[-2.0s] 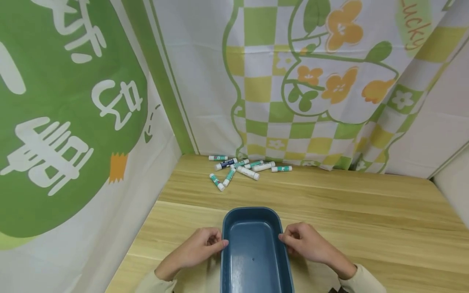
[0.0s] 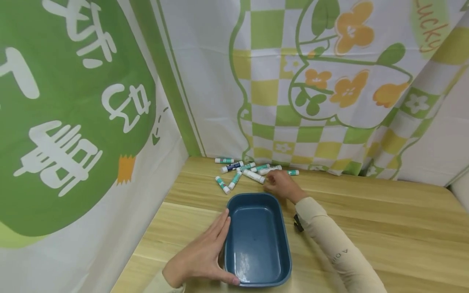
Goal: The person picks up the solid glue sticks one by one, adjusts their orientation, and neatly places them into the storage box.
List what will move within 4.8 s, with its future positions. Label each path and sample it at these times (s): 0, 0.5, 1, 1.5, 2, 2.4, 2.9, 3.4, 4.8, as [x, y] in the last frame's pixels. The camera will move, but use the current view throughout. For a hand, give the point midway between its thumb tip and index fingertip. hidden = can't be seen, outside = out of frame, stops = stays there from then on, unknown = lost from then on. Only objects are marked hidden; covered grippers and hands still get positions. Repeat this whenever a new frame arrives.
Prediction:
large white glue stick: [254, 176] [254, 176] [257, 174] [260, 180] [254, 203] [251, 208] stops
right hand: [258, 183] [256, 182] [256, 179] [261, 183] [259, 203] [256, 207] [257, 207] [256, 206] [289, 176]

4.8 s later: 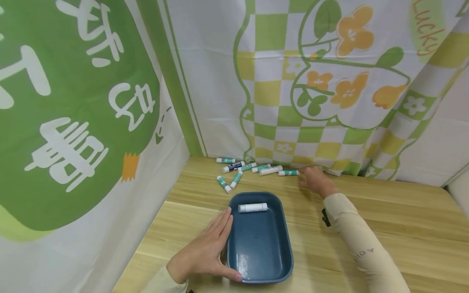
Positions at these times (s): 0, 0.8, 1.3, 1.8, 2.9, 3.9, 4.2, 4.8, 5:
green and white glue stick: [289, 173] [288, 174] [293, 175] [293, 179] [262, 201] [254, 214] stops
right hand: [290, 176] [290, 176] [296, 178] [292, 183] [264, 203] [258, 212] [258, 212] [257, 199] [261, 190]

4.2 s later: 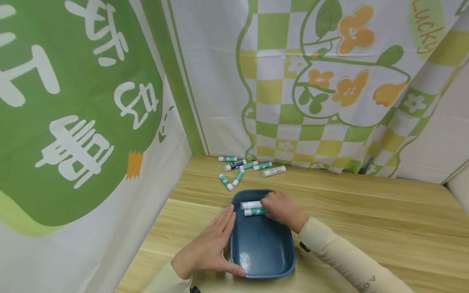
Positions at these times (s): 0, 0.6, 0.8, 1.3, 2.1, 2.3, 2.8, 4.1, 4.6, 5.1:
large white glue stick: [274, 171] [274, 171] [274, 171] [274, 171] [275, 171] [274, 171] [275, 171] [264, 185] [257, 200] [254, 215]
right hand: [260, 209] [259, 196] [263, 188] [275, 178] [278, 172] [275, 172] [274, 174] [266, 186] [260, 201] [257, 213]

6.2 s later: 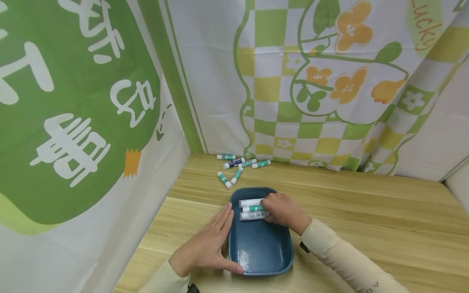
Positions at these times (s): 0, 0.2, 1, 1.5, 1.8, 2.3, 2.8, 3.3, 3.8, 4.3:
green and white glue stick: [261, 164] [261, 164] [261, 164] [261, 164] [261, 164] [261, 165] [261, 165] [265, 161] [264, 167] [262, 175]
right hand: [259, 213] [259, 213] [262, 183] [265, 171] [263, 167] [261, 166] [261, 167] [266, 165] [265, 172] [263, 180]

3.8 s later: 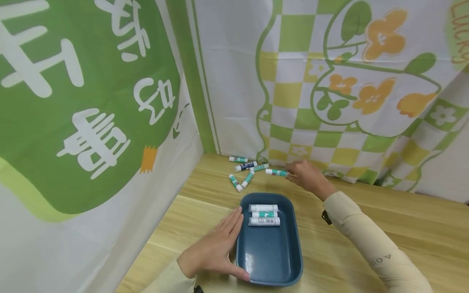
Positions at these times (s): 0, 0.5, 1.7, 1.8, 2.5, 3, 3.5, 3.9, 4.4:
green and white glue stick: [278, 173] [276, 181] [266, 227] stops
right hand: [278, 177] [276, 186] [269, 226] [269, 227] [270, 227] [269, 221] [266, 197] [263, 173] [263, 167]

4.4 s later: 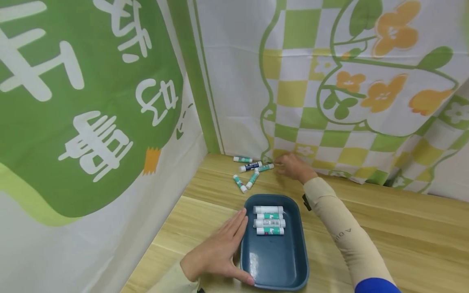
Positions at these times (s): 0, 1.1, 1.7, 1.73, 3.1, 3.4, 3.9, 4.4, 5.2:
green and white glue stick: [265, 168] [265, 169] [270, 169] [271, 169] [281, 203] [283, 202] [273, 183] [270, 185] [276, 215]
right hand: [268, 167] [266, 170] [272, 171] [272, 171] [274, 199] [274, 199] [272, 187] [268, 191] [275, 216]

